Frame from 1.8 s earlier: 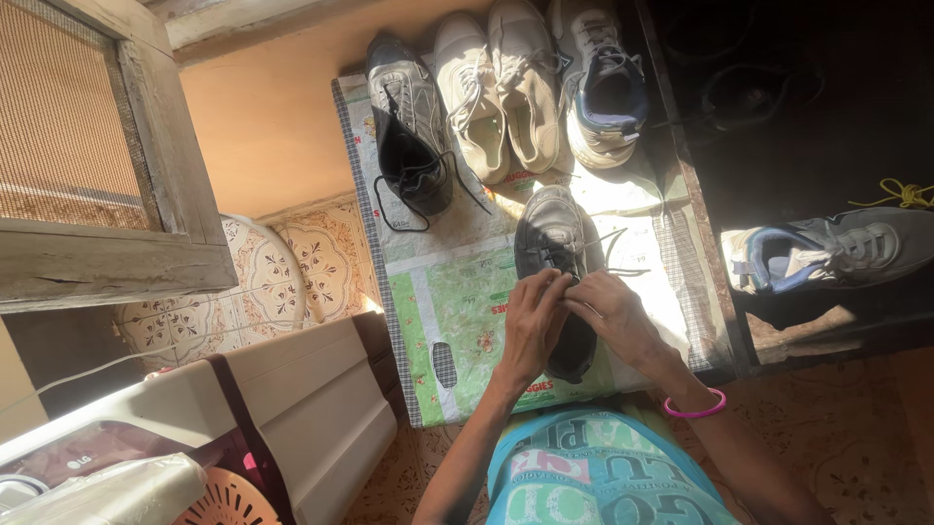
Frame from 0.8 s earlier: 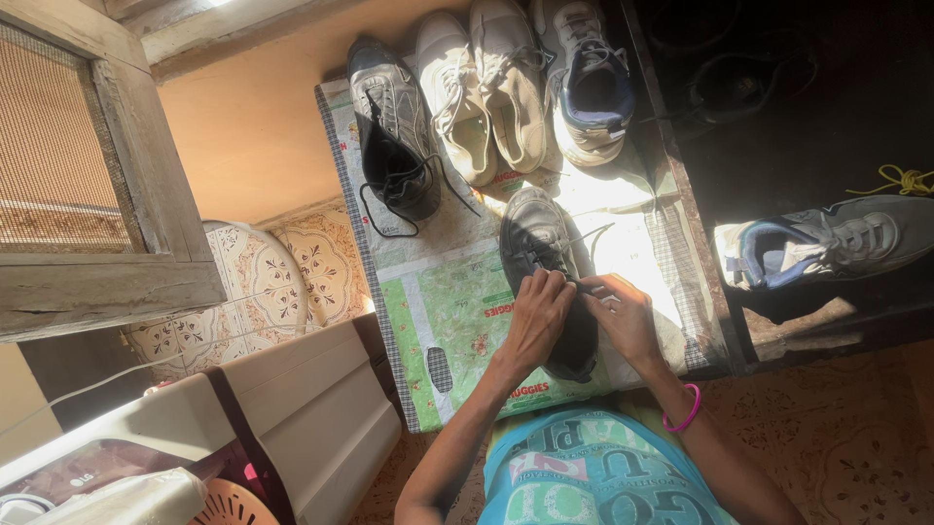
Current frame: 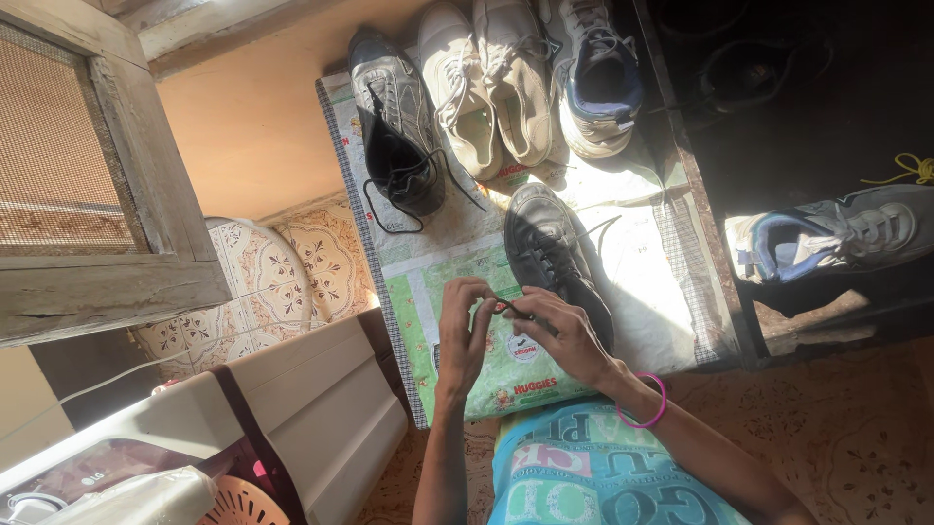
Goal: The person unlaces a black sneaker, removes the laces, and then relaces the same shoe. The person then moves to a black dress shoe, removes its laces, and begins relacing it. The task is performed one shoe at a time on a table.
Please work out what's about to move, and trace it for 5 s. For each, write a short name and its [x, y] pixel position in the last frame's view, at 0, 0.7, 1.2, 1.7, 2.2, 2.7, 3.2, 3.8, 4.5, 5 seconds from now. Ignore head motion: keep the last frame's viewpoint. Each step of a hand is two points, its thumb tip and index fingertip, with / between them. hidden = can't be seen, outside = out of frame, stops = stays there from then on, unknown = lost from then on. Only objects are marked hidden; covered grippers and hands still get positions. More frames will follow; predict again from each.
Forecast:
black sneaker: [556, 271] [556, 271] [560, 279] [558, 278] [554, 282] [569, 287] [566, 285] [556, 279] [558, 278] [552, 283]
black shoelace: [511, 302] [536, 291] [562, 285] [560, 280] [561, 282] [592, 257] [597, 240] [553, 256] [561, 272] [575, 291]
left hand: [491, 305]/[487, 301] [576, 371]/[590, 345] [579, 313]/[579, 301] [577, 298]/[575, 293] [579, 297]/[572, 295] [569, 251]/[576, 254] [591, 205]/[579, 174] [553, 286]/[549, 274] [560, 299]/[561, 296] [529, 313]/[521, 305]
right hand: [516, 328]/[512, 304] [583, 352]/[549, 320] [604, 302]/[598, 284] [598, 304]/[590, 284] [591, 293]/[585, 286] [614, 285]/[621, 243] [625, 262]/[608, 272] [565, 269]/[563, 259] [581, 281]/[584, 277] [650, 266]/[659, 269]

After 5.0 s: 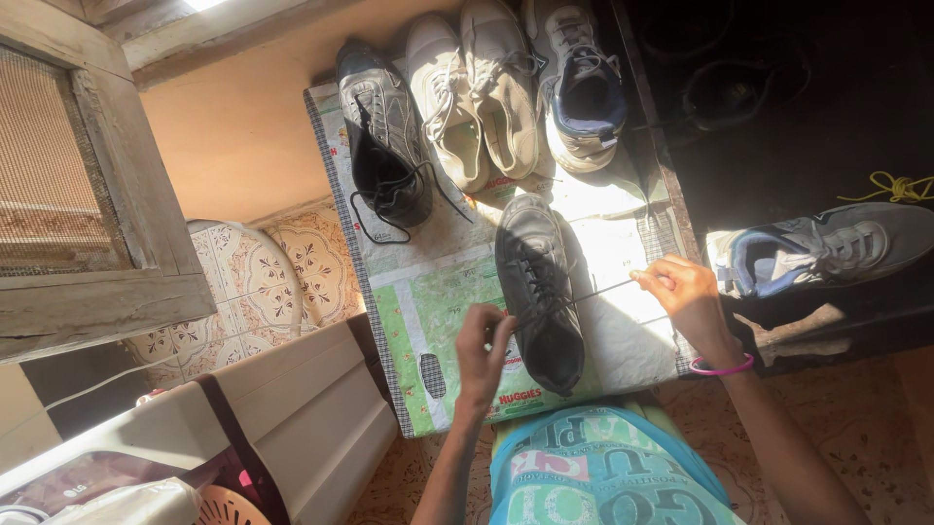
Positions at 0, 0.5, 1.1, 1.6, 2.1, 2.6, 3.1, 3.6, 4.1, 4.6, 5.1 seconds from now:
black sneaker: [539, 295] [539, 295] [540, 299] [543, 300] [551, 299] [574, 305] [819, 124] [822, 139] stops
black sneaker: [385, 137] [385, 137] [385, 137] [385, 137] [385, 137] [385, 137] [385, 137] [385, 137] [414, 126] [270, 187] [513, 267]
white and grey sneaker with blue lining: [819, 251] [819, 251] [819, 251] [819, 251] [819, 251] [872, 219] [861, 228] [860, 240] [527, 244] [416, 167] [393, 133]
black shoelace: [562, 302] [536, 296] [534, 309] [539, 313] [558, 313] [568, 278] hidden hidden hidden hidden hidden
left hand: [516, 322]/[509, 314] [545, 322]/[556, 321] [529, 320]/[537, 318] [523, 323]/[531, 317] [516, 330]/[512, 306] [531, 346]/[532, 297] [761, 106]/[804, 85] [589, 118]/[588, 93] [394, 164]/[383, 154] [264, 303]/[242, 258] [474, 329]/[468, 302]
right hand: [636, 279]/[644, 281] [555, 352]/[542, 342] [546, 328]/[540, 314] [550, 328]/[550, 306] [611, 316]/[612, 302] [760, 276]/[767, 247] [752, 289]/[769, 264] [795, 284]/[831, 260] [582, 316]/[563, 319] [470, 227]/[463, 225] [577, 149]/[559, 141]

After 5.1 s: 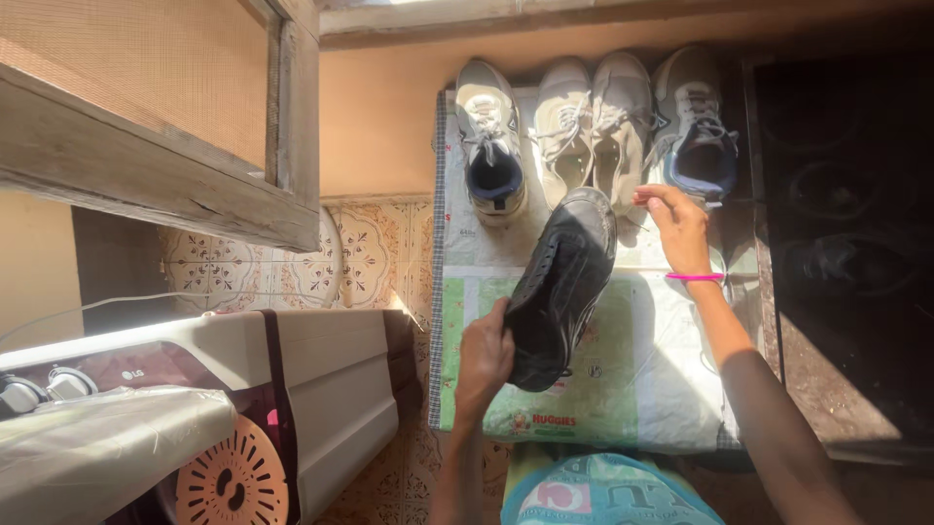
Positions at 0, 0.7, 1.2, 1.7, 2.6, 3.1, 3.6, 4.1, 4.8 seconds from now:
black sneaker: [559, 289] [617, 289] [617, 289] [617, 289] [617, 289] [600, 296] [610, 296] [626, 332] [625, 345]
black shoelace: hidden [583, 342] [518, 284] [570, 309] [536, 286] [534, 283] [528, 284] [512, 290] [516, 293]
left hand: [503, 333]/[506, 307] [563, 323]/[569, 308] [385, 214]/[384, 204] [632, 362]/[636, 348] [601, 366]/[617, 349] [557, 329]/[556, 323] [513, 298]/[509, 296] [574, 319]/[582, 301] [579, 318]/[589, 311]
right hand: [651, 205]/[636, 193] [634, 374]/[625, 358] [780, 407]/[767, 403] [653, 365]/[640, 353] [653, 314]/[600, 309] [606, 362]/[621, 342] [594, 342]/[611, 308] [662, 351]/[650, 323] [617, 356]/[603, 343]

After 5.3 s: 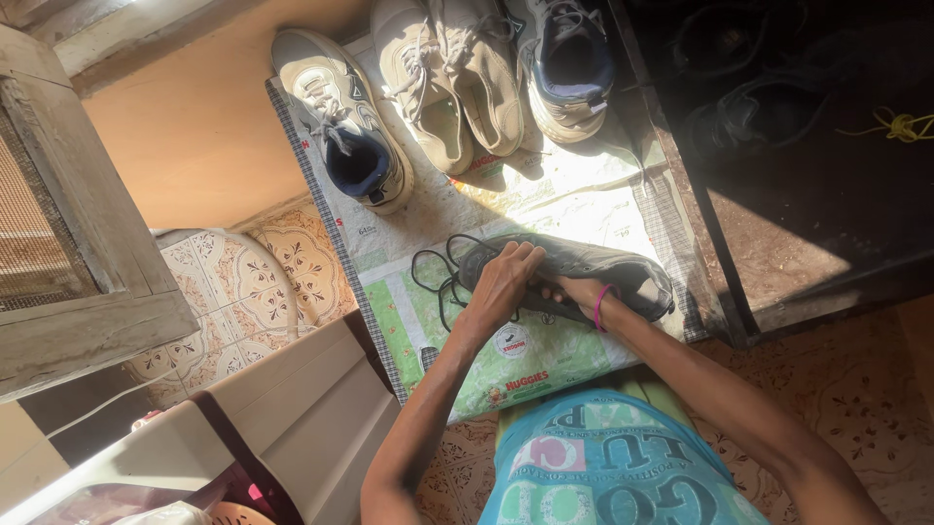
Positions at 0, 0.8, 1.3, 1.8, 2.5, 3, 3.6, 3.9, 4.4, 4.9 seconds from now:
black shoelace: [445, 273] [473, 288] [496, 301] [500, 312] [465, 276] [457, 284] [431, 287] [430, 285] [429, 291] [449, 298]
left hand: [528, 273]/[538, 259] [494, 266]/[490, 243] [506, 292]/[502, 261] [508, 338]/[512, 315] [322, 301]/[324, 284] [549, 346]/[549, 323] [526, 359]/[528, 326] [532, 352]/[534, 324] [501, 329]/[496, 315] [539, 317]/[530, 309]

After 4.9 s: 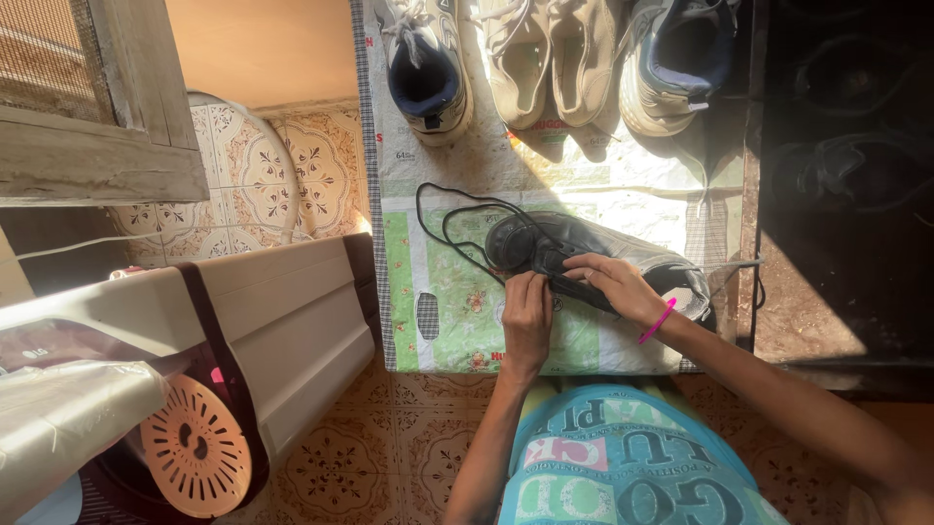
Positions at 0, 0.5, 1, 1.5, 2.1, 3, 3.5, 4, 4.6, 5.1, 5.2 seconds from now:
black sneaker: [595, 268] [595, 262] [614, 254] [606, 237] [577, 246] [577, 246] [572, 251] [564, 262] stops
black shoelace: [467, 229] [475, 227] [584, 238] [652, 224] [610, 213] [641, 217] [679, 239] [721, 255] [655, 263] [678, 229] [687, 233]
left hand: [545, 285]/[542, 273] [556, 278]/[557, 273] [552, 274]/[544, 265] [594, 279]/[576, 252] [513, 227]/[503, 197] [518, 180]/[524, 170] [552, 286]/[537, 259] [557, 295]/[520, 249] [547, 276]/[535, 250] [519, 275]/[514, 243] [527, 270]/[515, 242]
right hand: [586, 273]/[567, 264] [570, 273]/[560, 265] [728, 231]/[719, 228] [903, 243]/[872, 262] [631, 230]/[630, 228] [655, 264]/[677, 251] outside/[884, 300] outside [662, 331]/[668, 349] outside outside

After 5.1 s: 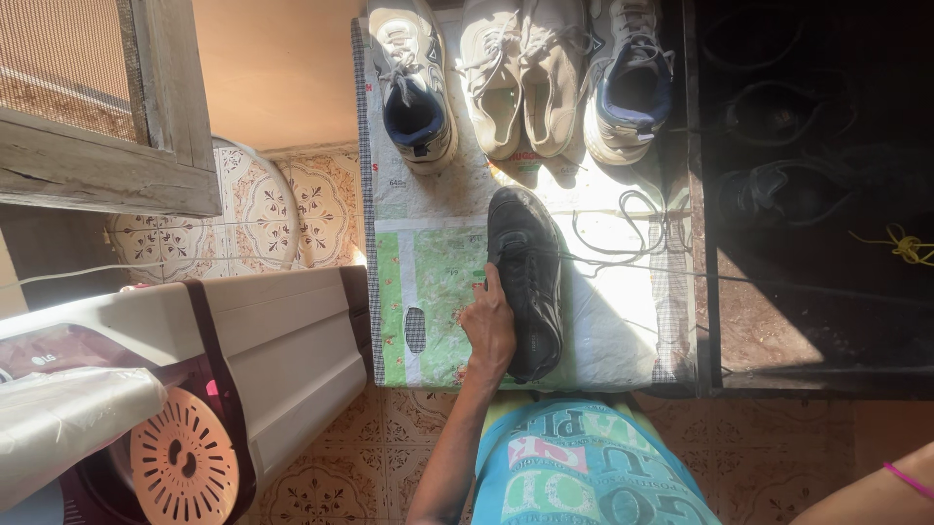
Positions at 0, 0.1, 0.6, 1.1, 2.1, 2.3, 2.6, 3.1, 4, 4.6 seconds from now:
black sneaker: [524, 283] [523, 285] [526, 280] [524, 271] [525, 269] [536, 265] [547, 256] [547, 256] [547, 256] [532, 268]
black shoelace: [628, 251] [635, 254] [620, 251] [605, 264] [615, 268] [620, 255] [619, 276] [641, 302] [525, 290] [528, 267]
left hand: [488, 295]/[482, 266] [495, 291]/[483, 264] [506, 288]/[492, 253] [535, 254]/[535, 242] [570, 267]/[578, 262] [578, 250]/[587, 231] [576, 327]/[599, 295] [551, 349]/[562, 318] [307, 156]/[287, 122] [525, 245]/[533, 237]
right hand: [879, 348]/[887, 346] [861, 345]/[882, 334] [558, 256]/[560, 242] [605, 330]/[612, 326] [601, 342]/[607, 339] [608, 306]/[602, 295] [695, 213]/[646, 204] [850, 209]/[844, 200] [552, 341]/[549, 333] [541, 295]/[555, 264]

